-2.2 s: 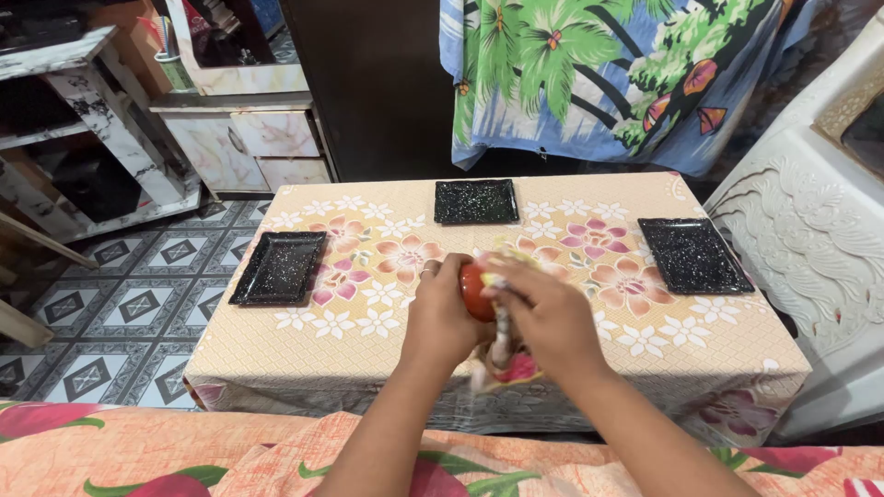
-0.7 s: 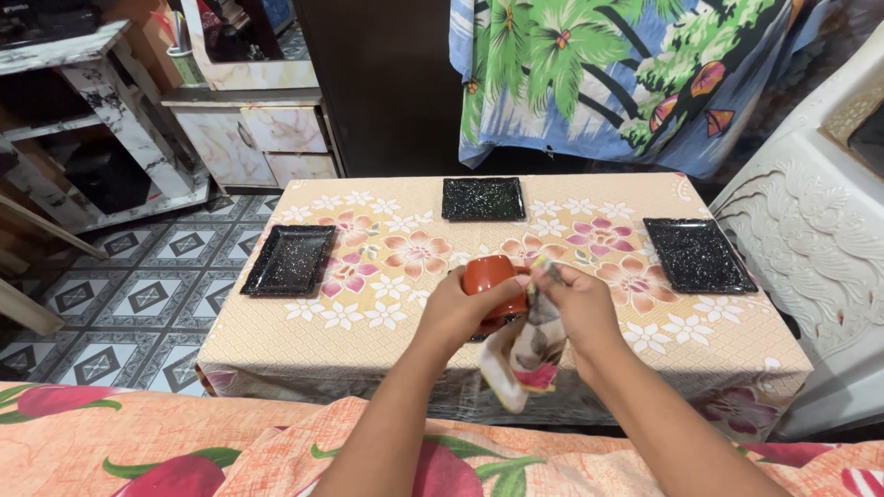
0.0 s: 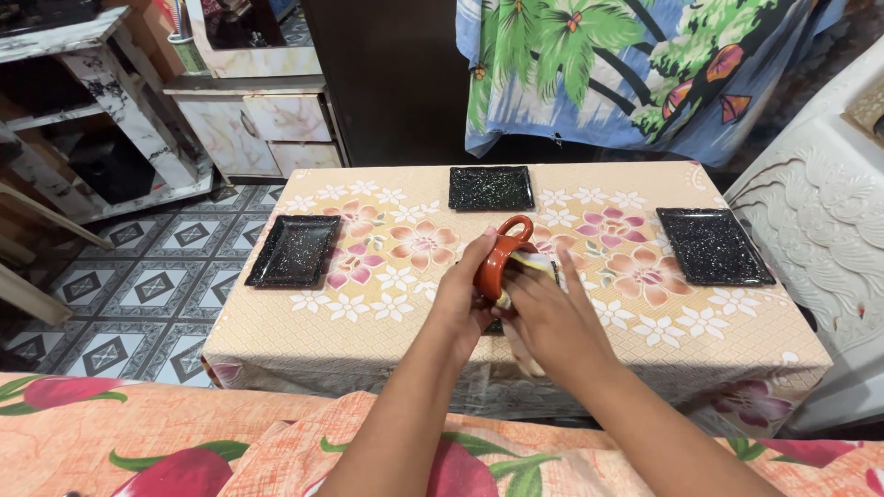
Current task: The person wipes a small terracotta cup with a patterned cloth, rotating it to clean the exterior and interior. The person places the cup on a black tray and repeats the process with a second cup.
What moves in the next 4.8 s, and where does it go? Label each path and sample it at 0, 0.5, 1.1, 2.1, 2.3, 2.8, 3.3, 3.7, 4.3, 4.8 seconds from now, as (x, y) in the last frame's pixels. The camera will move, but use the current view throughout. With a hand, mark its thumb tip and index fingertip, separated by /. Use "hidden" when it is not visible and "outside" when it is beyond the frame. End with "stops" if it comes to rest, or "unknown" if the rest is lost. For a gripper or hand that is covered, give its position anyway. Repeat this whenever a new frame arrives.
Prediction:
terracotta cup: (500, 265) (484, 282) (486, 277) (499, 261) (510, 273) (548, 302) (518, 273) (516, 275) (492, 272) (503, 267)
patterned cloth with yellow trim: (528, 283) (495, 342) (531, 328) (551, 334) (538, 318) (547, 365) (576, 298) (542, 307) (526, 298) (533, 316)
left hand: (484, 232)/(508, 244) (474, 237)/(498, 257) (477, 231)/(488, 246) (494, 254)/(474, 239) (498, 251)/(500, 251) (530, 270)/(530, 296) (523, 248)/(510, 262) (505, 245)/(507, 265) (492, 244)/(493, 262) (487, 239)/(500, 263)
right hand: (510, 317)/(501, 278) (507, 272)/(497, 284) (523, 310)/(503, 270) (609, 244)/(579, 263) (537, 268)/(528, 297) (579, 247)/(564, 273) (645, 247)/(603, 259) (560, 266)/(533, 288) (545, 273)/(515, 291) (539, 256)/(520, 244)

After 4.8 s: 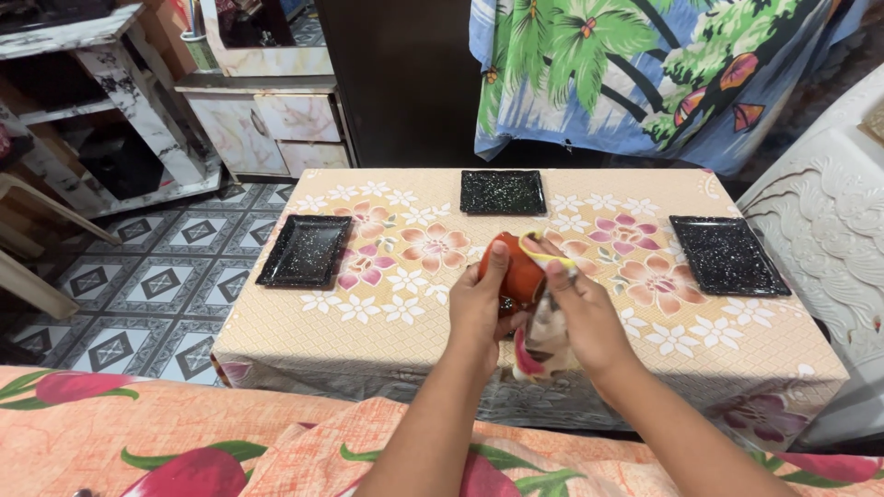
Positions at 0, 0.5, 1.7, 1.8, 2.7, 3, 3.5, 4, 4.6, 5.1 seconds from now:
terracotta cup: (512, 271) (506, 267) (523, 289) (517, 297) (544, 308) (568, 291) (507, 271) (505, 279) (498, 276) (518, 297)
patterned cloth with yellow trim: (543, 320) (539, 327) (554, 344) (559, 351) (557, 378) (555, 371) (533, 350) (583, 326) (536, 340) (559, 338)
left hand: (498, 241)/(509, 266) (514, 240)/(516, 271) (501, 264)/(518, 285) (505, 269)/(527, 287) (531, 266)/(542, 288) (560, 269)/(537, 275) (495, 239)/(509, 249) (491, 241)/(518, 259) (486, 245)/(492, 255) (508, 257)/(525, 268)
right hand: (552, 260)/(530, 248) (523, 268)/(523, 238) (545, 288)/(543, 255) (527, 300)/(513, 254) (592, 267)/(549, 275) (625, 260)/(584, 271) (543, 267)/(517, 292) (636, 255)/(615, 258) (523, 311)/(518, 292) (562, 288)/(544, 267)

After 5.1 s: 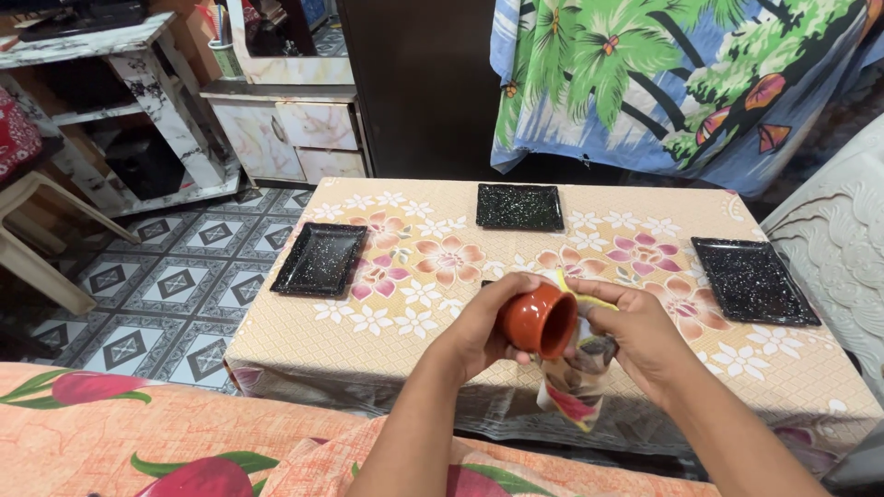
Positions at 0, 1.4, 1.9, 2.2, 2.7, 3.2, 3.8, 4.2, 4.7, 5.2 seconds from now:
terracotta cup: (539, 319) (513, 306) (514, 304) (506, 299) (518, 310) (503, 287) (508, 300) (493, 301) (507, 307) (539, 324)
patterned cloth with yellow trim: (580, 362) (549, 311) (540, 370) (552, 357) (539, 387) (530, 372) (534, 385) (533, 399) (549, 399) (600, 397)
left hand: (530, 278)/(546, 290) (506, 262)/(526, 285) (497, 268)/(515, 287) (484, 267)/(505, 286) (502, 266)/(528, 290) (483, 252)/(497, 274) (490, 263)/(503, 290) (474, 269)/(501, 291) (489, 276)/(512, 314) (524, 274)/(548, 300)
right hand: (583, 311)/(566, 289) (554, 361)/(528, 337) (528, 345)/(524, 321) (581, 284)/(576, 294) (545, 345)/(532, 310) (524, 342)/(515, 299) (534, 330)/(514, 310) (541, 328)/(528, 320) (533, 319)/(516, 305) (566, 301)/(545, 303)

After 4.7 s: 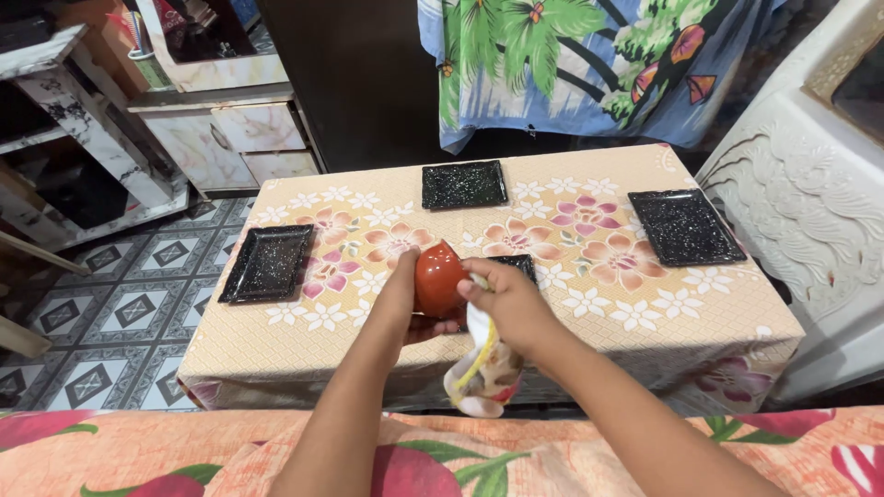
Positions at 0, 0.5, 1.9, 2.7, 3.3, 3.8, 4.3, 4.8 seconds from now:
terracotta cup: (439, 280) (468, 292) (436, 297) (428, 294) (432, 295) (427, 280) (443, 302) (458, 318)
patterned cloth with yellow trim: (482, 362) (527, 352) (510, 334) (520, 356) (495, 297) (450, 340) (519, 264) (543, 332)
left hand: (415, 253)/(446, 286) (444, 245)/(475, 268) (408, 259)/(442, 270) (396, 252)/(435, 262) (405, 260)/(418, 261) (409, 248)/(423, 257) (431, 251)/(456, 258) (456, 269)/(476, 274)
right hand: (458, 288)/(442, 277) (485, 266)/(470, 270) (534, 244)/(531, 233) (523, 280)/(528, 272) (503, 244)/(481, 233) (466, 284)/(453, 267) (531, 279)/(517, 256) (522, 285)/(511, 259)

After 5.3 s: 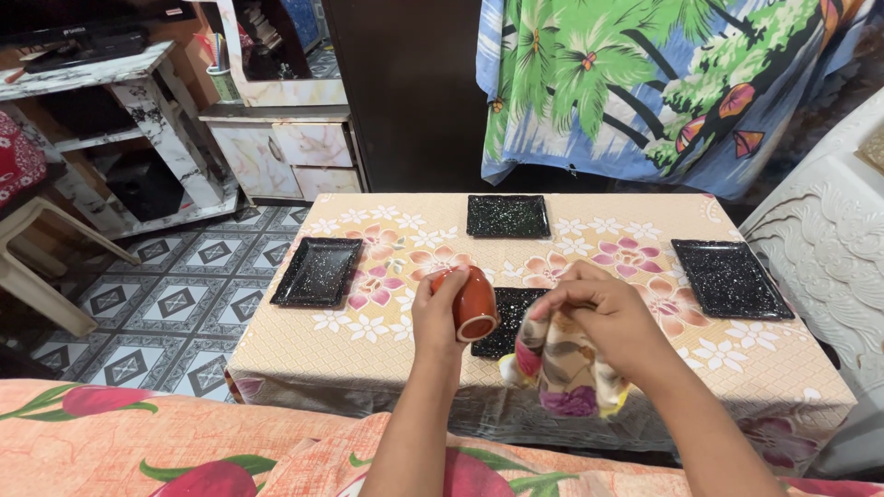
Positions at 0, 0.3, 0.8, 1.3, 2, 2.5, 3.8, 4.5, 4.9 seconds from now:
terracotta cup: (468, 304) (476, 307) (521, 331) (497, 322) (517, 332) (463, 310) (474, 314) (480, 299) (487, 303)
patterned cloth with yellow trim: (565, 362) (563, 431) (562, 366) (535, 366) (547, 367) (485, 352) (506, 370) (495, 365) (488, 300)
left hand: (462, 268)/(454, 270) (481, 277)/(467, 276) (533, 296)/(530, 296) (513, 292)/(503, 294) (543, 318)/(531, 304) (446, 278)/(466, 299) (443, 275)/(463, 285) (459, 271)/(480, 280) (459, 279)/(490, 288)
right hand: (552, 321)/(535, 320) (522, 395)/(477, 401) (558, 298)/(557, 278) (528, 320)/(520, 322) (553, 298)/(555, 286) (471, 340)/(483, 304) (502, 323)/(505, 305) (486, 310)/(485, 284) (491, 319)/(479, 287)

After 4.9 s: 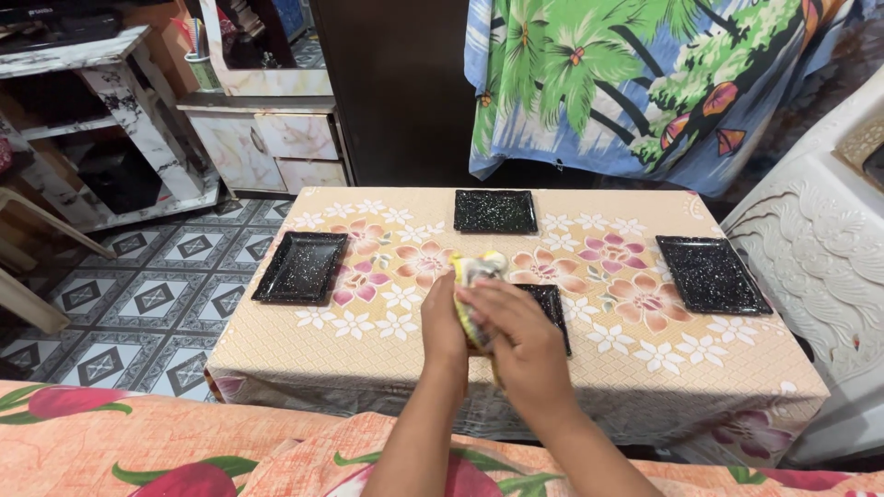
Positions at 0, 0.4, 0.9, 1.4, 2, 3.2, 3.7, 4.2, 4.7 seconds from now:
terracotta cup: (476, 300) (485, 304) (496, 309) (531, 315) (479, 306) (520, 284) (513, 293) (506, 317) (479, 295)
patterned cloth with yellow trim: (478, 298) (467, 292) (514, 361) (535, 390) (512, 351) (552, 365) (541, 376) (558, 391) (552, 307)
left hand: (447, 276)/(479, 286) (436, 268)/(462, 278) (475, 267)/(482, 295) (529, 274)/(524, 300) (455, 271)/(488, 291) (513, 280)/(501, 251) (501, 273)/(510, 281) (489, 275)/(504, 274) (464, 258)/(481, 263)
right hand: (481, 318)/(468, 284) (475, 323)/(472, 269) (516, 290)/(508, 265) (567, 274)/(539, 292) (504, 338)/(500, 311) (515, 320)/(513, 312) (531, 342)/(514, 333) (529, 364)/(516, 325) (576, 267)/(573, 255)

